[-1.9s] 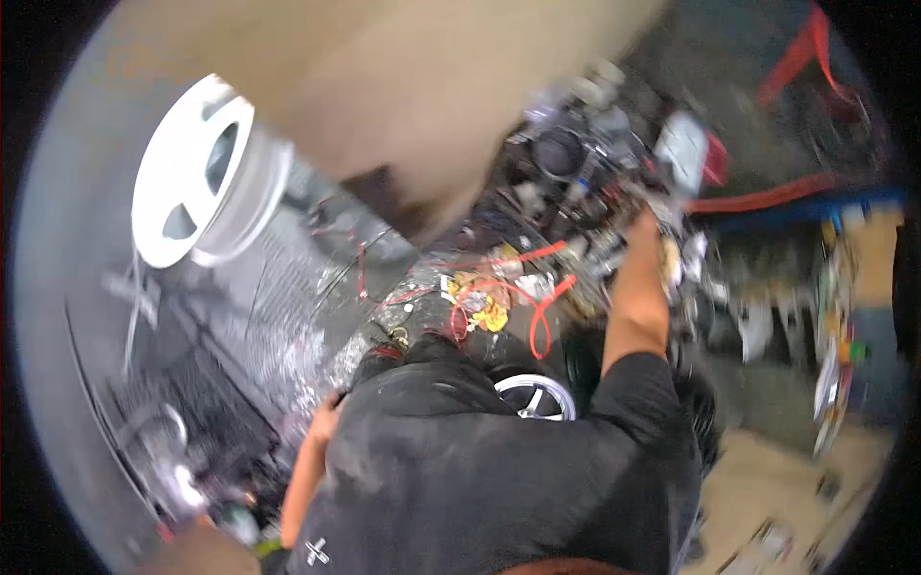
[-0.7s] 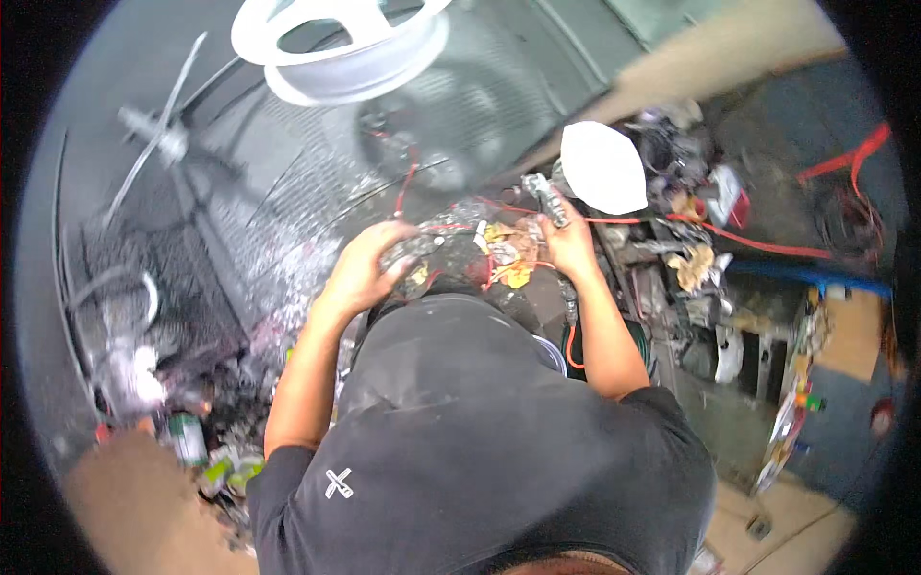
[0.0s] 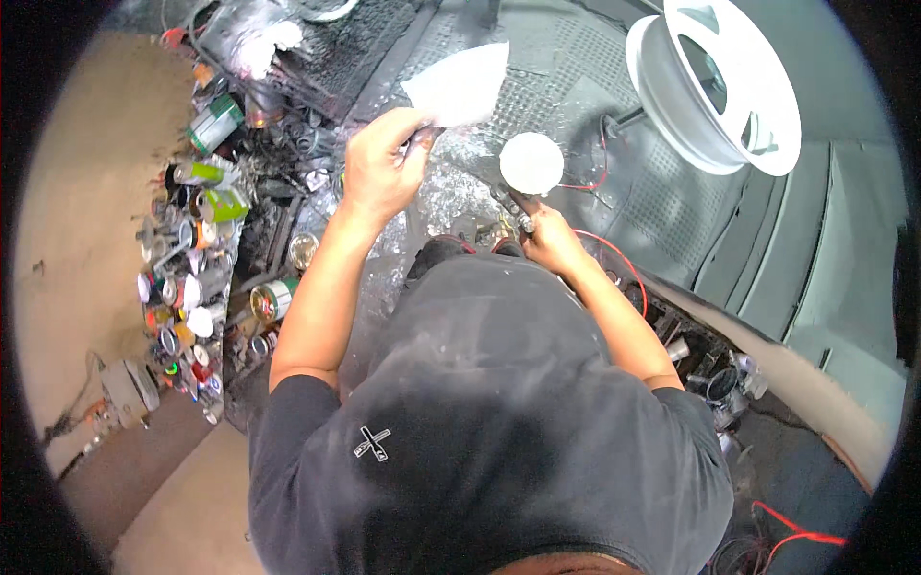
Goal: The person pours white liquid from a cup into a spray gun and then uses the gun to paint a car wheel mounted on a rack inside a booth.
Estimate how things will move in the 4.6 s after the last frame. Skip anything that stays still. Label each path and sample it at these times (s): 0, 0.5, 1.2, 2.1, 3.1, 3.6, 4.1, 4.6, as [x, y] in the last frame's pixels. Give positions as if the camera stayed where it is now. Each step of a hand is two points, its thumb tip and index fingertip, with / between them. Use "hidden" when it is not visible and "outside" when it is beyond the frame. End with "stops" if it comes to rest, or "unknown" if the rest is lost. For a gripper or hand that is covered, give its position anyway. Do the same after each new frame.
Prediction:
metal spray gun with cup: [524, 198] [488, 239] [361, 286] [252, 346] [237, 437] [226, 438] [221, 439] [230, 434]
white paper cone strainer: [460, 86] [369, 154] [266, 361] [231, 434] [238, 487] [233, 486] [222, 477] [201, 471]
left hand: [425, 133]/[431, 118] [354, 223]/[351, 209] [293, 381]/[287, 376] [257, 439]/[251, 439] [254, 491]/[252, 490] [247, 493]/[247, 493] [235, 487]/[235, 486] [216, 480]/[212, 477]
right hand: [529, 236]/[515, 196] [513, 267]/[489, 242] [387, 303]/[362, 293] [267, 349]/[261, 348] [245, 445]/[249, 444] [230, 445]/[234, 446] [223, 444]/[228, 447] [240, 443]/[235, 435]

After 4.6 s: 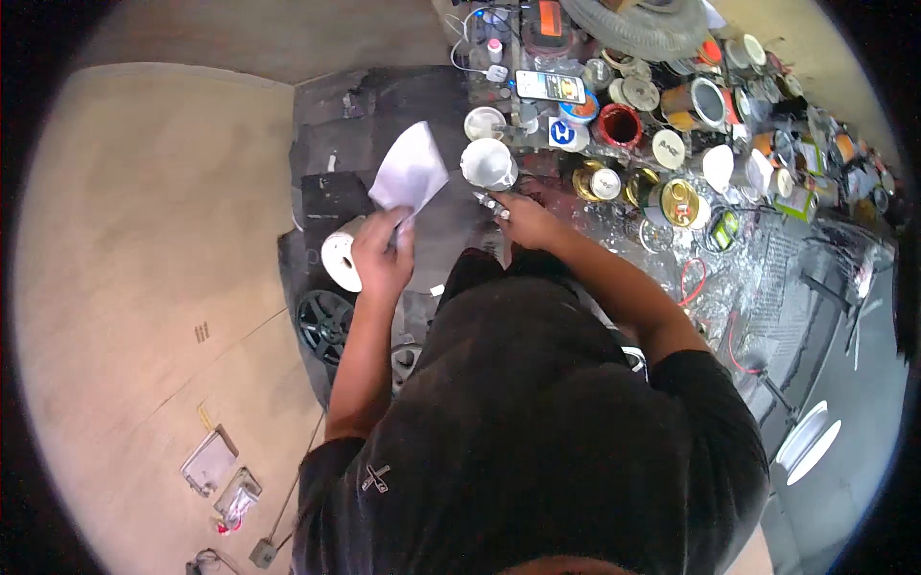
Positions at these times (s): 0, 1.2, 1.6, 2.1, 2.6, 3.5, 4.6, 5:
metal spray gun with cup: [489, 187] [695, 325] [704, 336] [692, 295] [710, 250] [713, 292] [707, 284] [700, 231]
white paper cone strainer: [410, 171] [728, 309] [737, 324] [748, 276] [491, 145] [481, 125] stops
left hand: [406, 225]/[406, 212] [685, 233]/[684, 226] [697, 189]/[687, 179] [715, 272]/[724, 264] [490, 175]/[486, 175] [596, 211]/[589, 205] [685, 151]/[679, 150] [688, 148]/[688, 145]
right hand: [497, 223]/[492, 198] [686, 336]/[695, 317] [698, 343]/[707, 329] [687, 310]/[692, 292] [698, 274]/[699, 256] [696, 310]/[700, 296] [694, 306]/[698, 288] [690, 259]/[692, 249]

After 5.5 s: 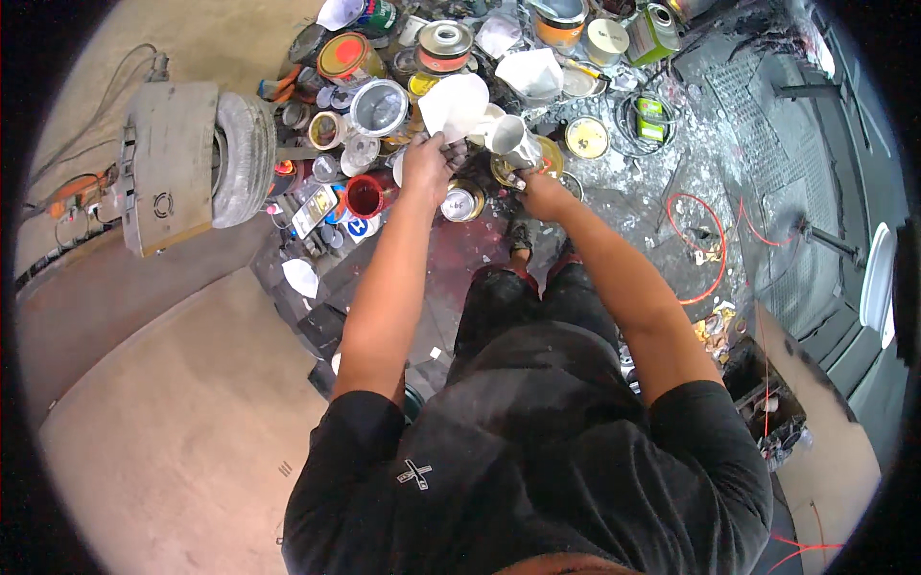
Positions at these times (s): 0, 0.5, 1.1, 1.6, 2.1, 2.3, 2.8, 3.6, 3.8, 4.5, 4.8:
metal spray gun with cup: [514, 158] [534, 190] [600, 248] [591, 231] [575, 215] [577, 215] [583, 212] [558, 217] [566, 232] [611, 276] [583, 244]
white paper cone strainer: [453, 106] [524, 143] [610, 200] [589, 183] [584, 170] [590, 172] [599, 169] [566, 171] [579, 187] [645, 241] [596, 195]
cup of white paint: [486, 122] [486, 122] [485, 123] [495, 145] [542, 172] [555, 172] [579, 161] [505, 146] [478, 146] [484, 125] [480, 125]
left hand: [441, 134]/[444, 130] [470, 160]/[478, 170] [509, 134]/[459, 114] [511, 165]/[458, 120] [541, 200]/[517, 121] [544, 201]/[536, 123] [549, 189]/[575, 117] [519, 180]/[476, 106] [502, 168]/[454, 119] [503, 142]/[465, 108] [494, 156]/[474, 133]
right hand: [521, 195]/[520, 181] [534, 207]/[532, 183] [593, 258]/[597, 236] [590, 244]/[588, 221] [581, 232]/[573, 200] [578, 233]/[572, 199] [586, 230]/[581, 193] [559, 233]/[555, 201] [562, 243]/[560, 218] [604, 289]/[609, 265] [578, 253]/[579, 228]

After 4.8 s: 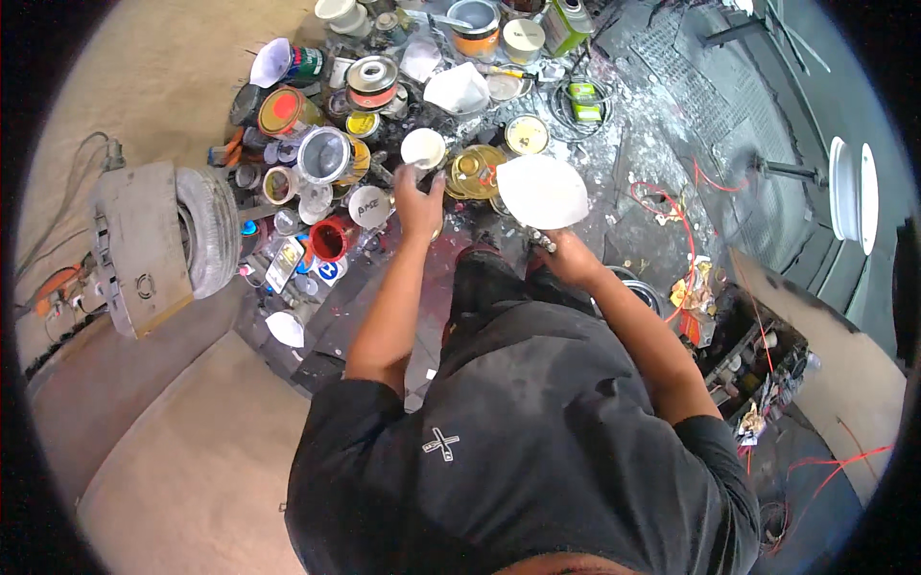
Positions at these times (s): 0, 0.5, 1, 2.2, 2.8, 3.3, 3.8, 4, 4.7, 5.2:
metal spray gun with cup: [543, 239] [494, 213] [702, 190] [863, 285] [869, 228] [879, 232] [882, 197] [885, 204] [873, 259] [859, 253]
white paper cone strainer: [543, 191] [484, 165] [749, 180] [876, 321] [881, 259] [891, 254] [892, 227] hidden [884, 296] [864, 296]
left hand: [441, 177]/[417, 159] [402, 172]/[408, 169] [648, 246]/[652, 236] [807, 181]/[799, 183] [852, 188]/[848, 187] [862, 182]/[861, 183] [859, 152]/[862, 144] [860, 152]/[863, 147] [862, 209]/[867, 221] [840, 214]/[836, 223]
right hand: [539, 249]/[535, 224] [505, 230]/[492, 199] [685, 202]/[694, 177] [858, 272]/[861, 275] [869, 223]/[866, 220] [876, 226]/[875, 227] [882, 194]/[880, 191] [885, 199]/[883, 201] [873, 246]/[869, 255] [860, 247]/[857, 249]

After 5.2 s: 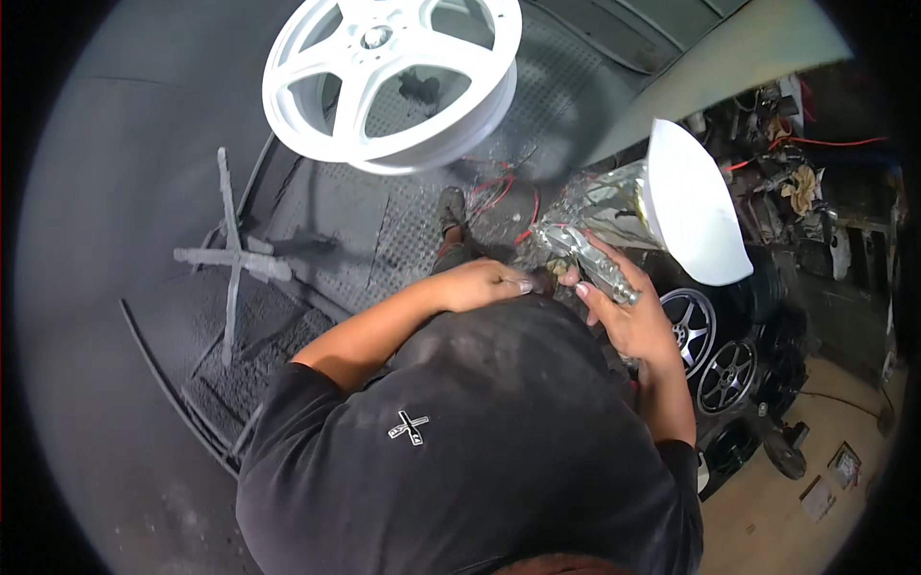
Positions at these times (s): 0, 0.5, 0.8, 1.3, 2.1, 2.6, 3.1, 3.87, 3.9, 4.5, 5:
metal spray gun with cup: [590, 244] [658, 258] [668, 246] [657, 249] [689, 270] [717, 264] [646, 285] [675, 259] [675, 260] [685, 273] [674, 310]
white paper cone strainer: [694, 204] [748, 234] [759, 220] [749, 238] [801, 289] [827, 310] [758, 288] [770, 269] [771, 272] [782, 304] [788, 334]
left hand: [519, 289]/[533, 258] [467, 289]/[461, 272] [405, 203]/[397, 175] [396, 178]/[386, 147] [375, 175]/[372, 150] [317, 159]/[325, 151] [375, 170]/[366, 145] [355, 173]/[355, 147] [353, 173]/[354, 147] [317, 166]/[326, 147] [282, 141]/[289, 133]
right hand: [581, 290]/[579, 239] [640, 285]/[648, 244] [642, 274]/[652, 237] [637, 276]/[647, 239] [654, 301]/[671, 260] [677, 295]/[698, 253] [620, 317]/[633, 274] [643, 287]/[657, 252] [645, 286]/[660, 251] [650, 299]/[669, 261] [637, 339]/[655, 290]

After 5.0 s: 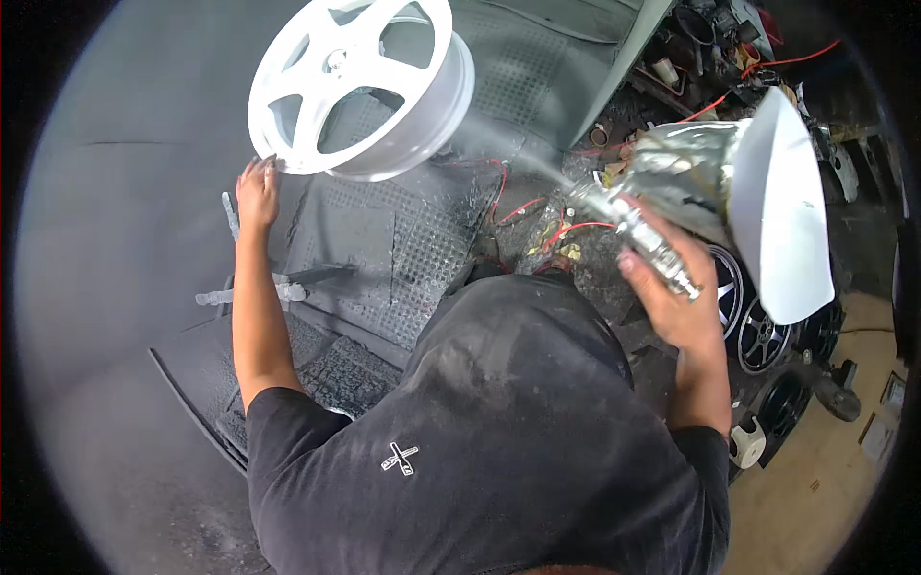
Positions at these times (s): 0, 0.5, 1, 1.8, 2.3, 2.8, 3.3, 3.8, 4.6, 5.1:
metal spray gun with cup: [651, 218] [587, 229] [572, 237] [598, 239] [584, 233] [624, 185] [637, 188] [638, 217] [640, 181] [639, 191]
white paper cone strainer: [784, 208] [711, 194] [665, 175] [727, 210] [700, 186] [724, 156] [733, 175] [775, 217] [740, 156] [733, 171]
left hand: [272, 167]/[278, 160] [349, 168]/[345, 148] [323, 181]/[323, 157] [280, 166]/[292, 156] [346, 156]/[345, 143] [331, 169]/[332, 150] [298, 170]/[307, 155] [272, 145]/[277, 136] [344, 164]/[340, 143] [314, 171]/[319, 151]
right hand: [620, 260]/[624, 203] [581, 270]/[579, 217] [561, 272]/[559, 229] [580, 279]/[576, 224] [573, 273]/[570, 222] [603, 223]/[610, 186] [615, 220]/[625, 181] [611, 259]/[615, 198] [616, 217]/[622, 180] [620, 222]/[627, 184]

